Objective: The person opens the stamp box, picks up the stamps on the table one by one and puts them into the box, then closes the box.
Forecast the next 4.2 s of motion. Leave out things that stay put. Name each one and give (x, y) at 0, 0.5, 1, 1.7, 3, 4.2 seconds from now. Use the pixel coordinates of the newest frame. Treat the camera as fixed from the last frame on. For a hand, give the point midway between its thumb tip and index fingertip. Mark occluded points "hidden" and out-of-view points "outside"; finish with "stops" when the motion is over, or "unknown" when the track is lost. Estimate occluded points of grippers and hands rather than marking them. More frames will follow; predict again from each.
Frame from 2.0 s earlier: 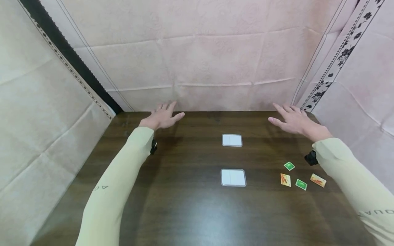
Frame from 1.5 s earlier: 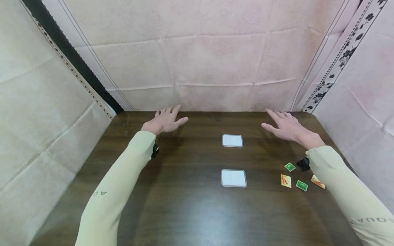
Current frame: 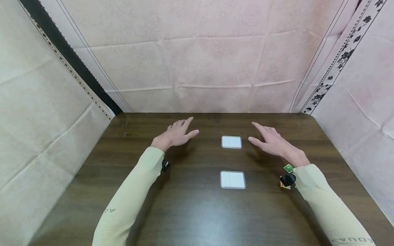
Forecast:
right hand: (250, 131) (246, 135) (240, 140) (238, 147) (232, 164) (232, 181)

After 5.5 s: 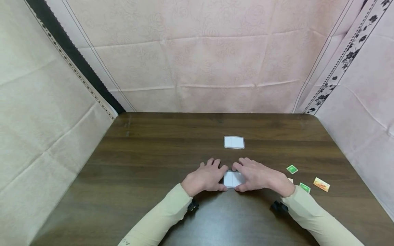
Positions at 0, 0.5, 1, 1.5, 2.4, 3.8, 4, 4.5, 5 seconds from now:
clear plastic box lid: (235, 180) (235, 179) (234, 178) (235, 178) (235, 177) (236, 176) (237, 175) (238, 171) (240, 167)
right hand: (233, 181) (233, 181) (233, 180) (232, 179) (233, 178) (237, 177) (238, 175) (239, 172) (239, 169)

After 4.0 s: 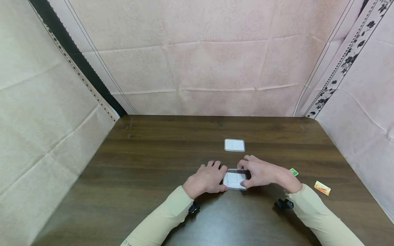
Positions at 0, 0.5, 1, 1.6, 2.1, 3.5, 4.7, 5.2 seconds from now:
clear plastic box lid: (238, 177) (239, 174) (240, 169) (240, 165) (239, 163) (234, 162) stops
right hand: (239, 178) (240, 175) (240, 171) (238, 167) (238, 165) (233, 163) (235, 162) (236, 161)

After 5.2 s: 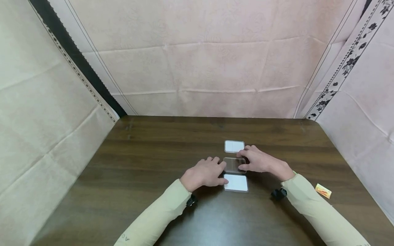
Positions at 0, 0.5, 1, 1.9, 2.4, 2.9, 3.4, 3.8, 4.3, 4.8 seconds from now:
left hand: (225, 175) (225, 167) (225, 159) (223, 146) (221, 143) (223, 143) (225, 145) stops
right hand: (236, 163) (240, 154) (238, 148) (237, 142) (236, 142) (233, 144) (231, 145) (230, 146) stops

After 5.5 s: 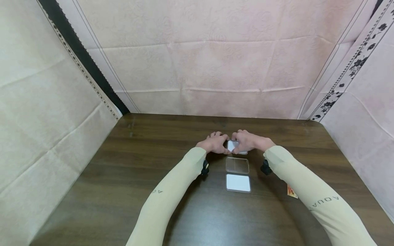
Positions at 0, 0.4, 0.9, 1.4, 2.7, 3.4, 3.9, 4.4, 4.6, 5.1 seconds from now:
clear plastic box lid: (237, 146) (237, 145) (239, 143) (241, 141) (241, 136) stops
right hand: (232, 147) (231, 146) (233, 143) (234, 141) (234, 135) (233, 134) stops

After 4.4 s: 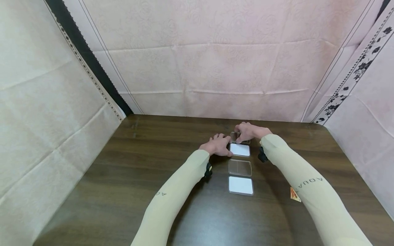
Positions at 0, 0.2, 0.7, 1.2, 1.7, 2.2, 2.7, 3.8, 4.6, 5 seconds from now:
right hand: (234, 136) (235, 136) (234, 135) (234, 137) (237, 136) (240, 137) (242, 138) (249, 141) (257, 143) (262, 146)

